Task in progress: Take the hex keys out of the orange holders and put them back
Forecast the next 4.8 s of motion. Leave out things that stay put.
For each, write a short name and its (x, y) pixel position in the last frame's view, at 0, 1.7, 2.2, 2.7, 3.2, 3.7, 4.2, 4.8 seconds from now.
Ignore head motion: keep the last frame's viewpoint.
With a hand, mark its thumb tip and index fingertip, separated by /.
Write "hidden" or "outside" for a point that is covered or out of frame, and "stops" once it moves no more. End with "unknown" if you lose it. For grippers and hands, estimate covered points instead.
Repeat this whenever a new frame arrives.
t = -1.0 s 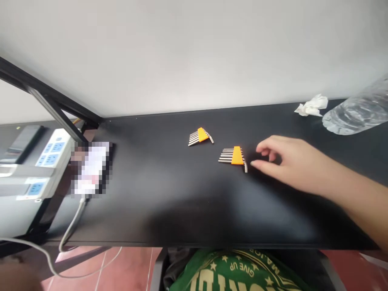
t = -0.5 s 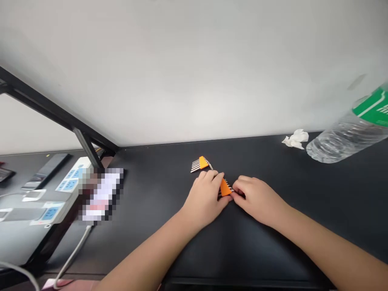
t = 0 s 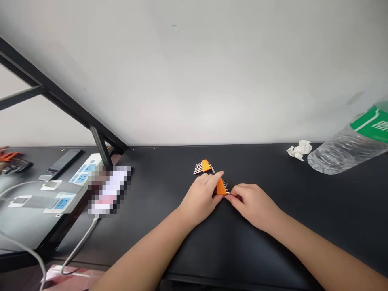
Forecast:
orange hex key holder: (221, 188) (213, 176) (217, 175) (221, 180) (220, 181) (215, 179) (219, 183) (213, 179)
large silver hex key: (227, 194) (238, 203) stops
slim silver hex key: hidden hidden hidden hidden (229, 182) (229, 192) stops
left hand: (220, 193)/(224, 176) (218, 183)/(214, 166) (229, 184)/(217, 174) (223, 190)/(222, 170) (223, 189)/(224, 172) (217, 185)/(217, 169) (221, 192)/(222, 174) (215, 186)/(215, 172)
right hand: (230, 194)/(238, 205) (285, 209)/(275, 169) unknown

